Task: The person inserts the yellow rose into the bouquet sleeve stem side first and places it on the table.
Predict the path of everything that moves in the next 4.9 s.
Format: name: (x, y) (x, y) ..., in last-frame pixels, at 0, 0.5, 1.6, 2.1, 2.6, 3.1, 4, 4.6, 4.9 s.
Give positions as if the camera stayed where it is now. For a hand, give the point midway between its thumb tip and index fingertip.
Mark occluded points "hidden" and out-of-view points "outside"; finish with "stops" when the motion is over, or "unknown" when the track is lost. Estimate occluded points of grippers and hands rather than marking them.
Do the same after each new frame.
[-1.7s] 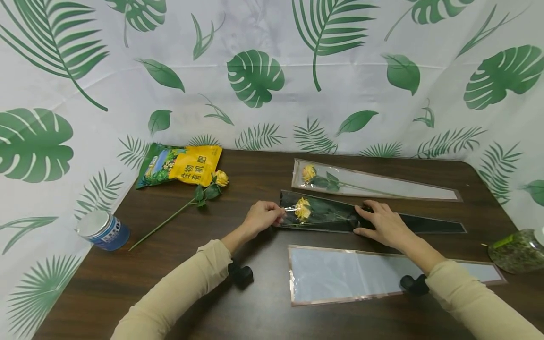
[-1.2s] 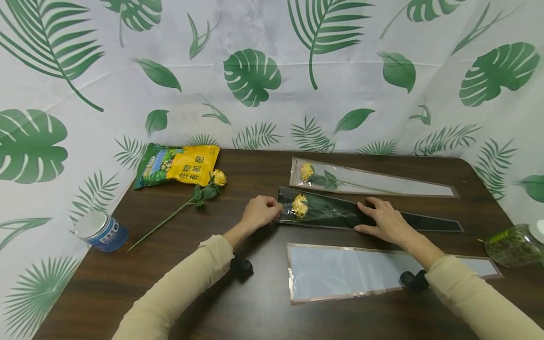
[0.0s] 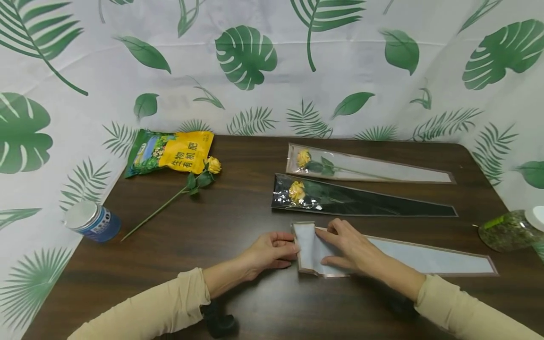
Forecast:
yellow rose with leafy stem: (184, 190) (184, 190) (184, 190) (184, 190) (190, 194) (236, 158) (268, 198) (275, 194) (278, 200)
pale blue clear bouquet sleeve: (382, 255) (376, 258) (363, 261) (364, 258) (368, 256) (372, 255) (363, 257) stops
left hand: (298, 245) (297, 246) (281, 232) (184, 187) (193, 195) (240, 166) (273, 199) (278, 196) (282, 198)
right hand: (320, 246) (308, 236) (311, 226) (309, 225) (312, 225) (310, 221) (303, 216) stops

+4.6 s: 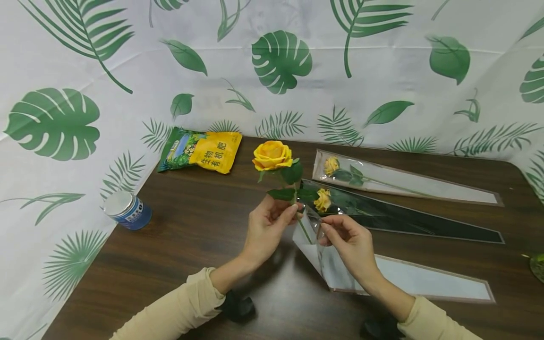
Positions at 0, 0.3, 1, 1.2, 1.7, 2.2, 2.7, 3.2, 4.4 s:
yellow rose with leafy stem: (295, 201) (298, 208) (306, 227) (308, 228) (309, 229) (314, 230) (322, 234) (327, 236) (348, 253)
pale blue clear bouquet sleeve: (387, 275) (387, 274) (396, 272) (396, 269) (395, 270) (397, 276) (399, 267) (396, 260) (396, 261)
left hand: (298, 203) (302, 206) (308, 223) (306, 220) (301, 219) (297, 211) (301, 213) (291, 206) (308, 225)
right hand: (324, 225) (323, 225) (326, 222) (328, 220) (330, 219) (332, 217) (332, 216) (333, 215) (328, 219)

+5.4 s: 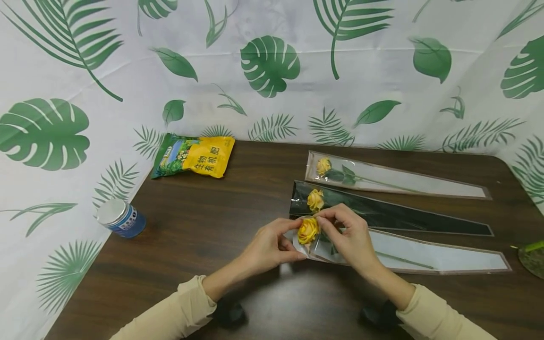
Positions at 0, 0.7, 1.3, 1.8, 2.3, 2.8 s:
yellow rose with leafy stem: (348, 247) (352, 250) (362, 258) stops
left hand: (307, 236) (305, 241) (308, 253) (306, 256) (301, 263) (309, 247)
right hand: (320, 219) (358, 250) (361, 251) (365, 256) stops

